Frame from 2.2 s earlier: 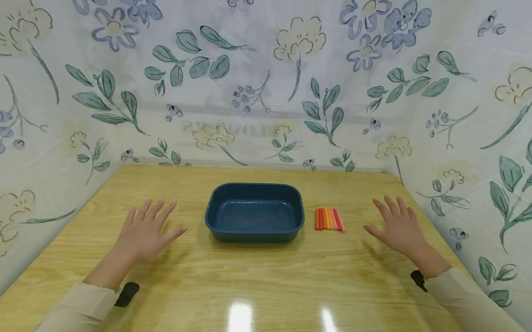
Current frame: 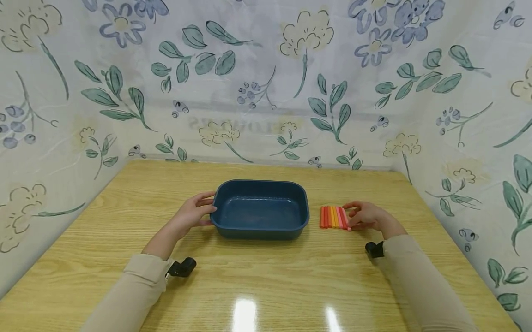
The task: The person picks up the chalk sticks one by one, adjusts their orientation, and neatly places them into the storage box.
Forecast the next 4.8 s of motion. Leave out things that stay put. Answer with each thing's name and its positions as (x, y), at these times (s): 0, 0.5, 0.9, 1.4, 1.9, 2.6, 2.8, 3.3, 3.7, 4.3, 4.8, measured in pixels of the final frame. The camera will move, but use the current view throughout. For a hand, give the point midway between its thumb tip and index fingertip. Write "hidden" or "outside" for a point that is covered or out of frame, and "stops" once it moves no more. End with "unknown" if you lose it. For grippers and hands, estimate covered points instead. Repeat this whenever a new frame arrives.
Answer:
light pink chalk stick: (347, 219) (348, 217) (343, 208) (329, 196) (309, 185) (279, 177) (267, 178) (248, 184) (239, 193) (237, 204) (245, 208)
right hand: (330, 215) (331, 210) (329, 200) (316, 188) (294, 179) (266, 170) (254, 173) (235, 183) (228, 191) (226, 204) (230, 190)

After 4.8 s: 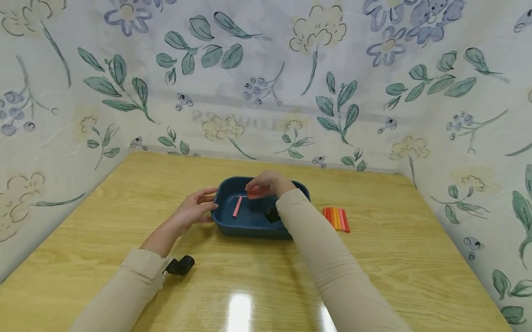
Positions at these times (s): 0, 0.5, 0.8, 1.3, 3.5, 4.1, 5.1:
red chalk stick: (345, 219) (345, 219) hidden hidden (344, 219) (348, 216) (327, 194)
right hand: (233, 187) (239, 176) (251, 173) (283, 175) (329, 215) (333, 206) (314, 186)

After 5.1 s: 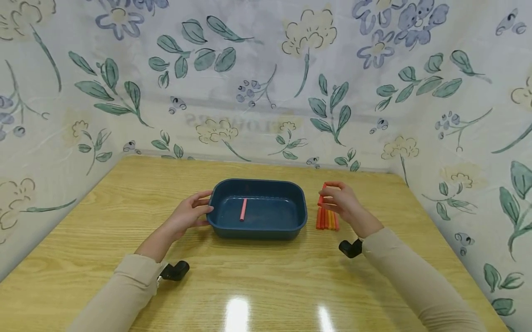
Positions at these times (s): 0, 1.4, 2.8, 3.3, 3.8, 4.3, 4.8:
red chalk stick: (322, 195) (265, 182) (247, 210) stops
right hand: (309, 187) (251, 178) (236, 204) (235, 181) (254, 177) (285, 185) (314, 196)

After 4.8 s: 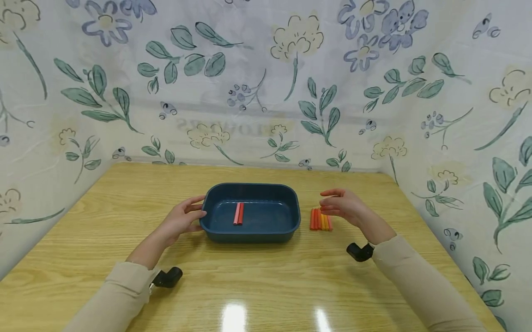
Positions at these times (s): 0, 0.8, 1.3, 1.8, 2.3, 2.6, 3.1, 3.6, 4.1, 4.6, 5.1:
pink chalk stick: (330, 222) (330, 222) (330, 219) (331, 217) (324, 206) (315, 199) (296, 191) (273, 182) (253, 184) (245, 197) (245, 209)
right hand: (307, 198) (316, 211) (313, 215) (315, 209) (311, 197) (303, 192) (283, 183) (260, 176) (239, 182) (231, 196) (232, 209)

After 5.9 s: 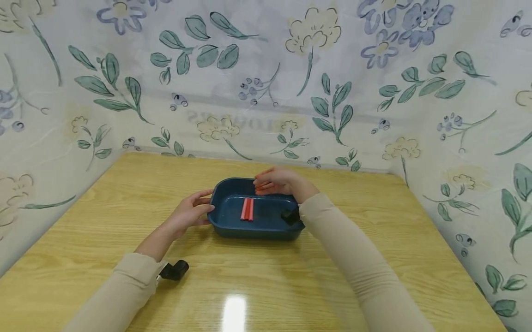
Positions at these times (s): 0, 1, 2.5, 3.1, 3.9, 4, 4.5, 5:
yellow chalk stick: hidden hidden (334, 217) (335, 215) (322, 202) (320, 201) (305, 192) (287, 184)
right hand: (242, 181) (274, 203) (319, 214) (320, 209) (309, 195) (306, 194) (292, 186) (274, 178)

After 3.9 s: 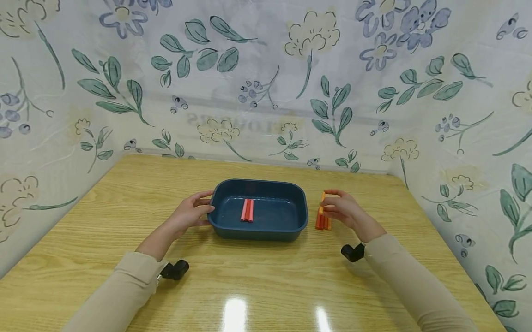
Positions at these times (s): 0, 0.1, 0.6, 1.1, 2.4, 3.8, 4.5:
yellow chalk stick: (322, 203) (319, 202) (304, 193) (287, 185) (255, 196) (255, 212) (255, 212)
right hand: (309, 196) (306, 195) (291, 187) (274, 179) (240, 195) (242, 191) (254, 194)

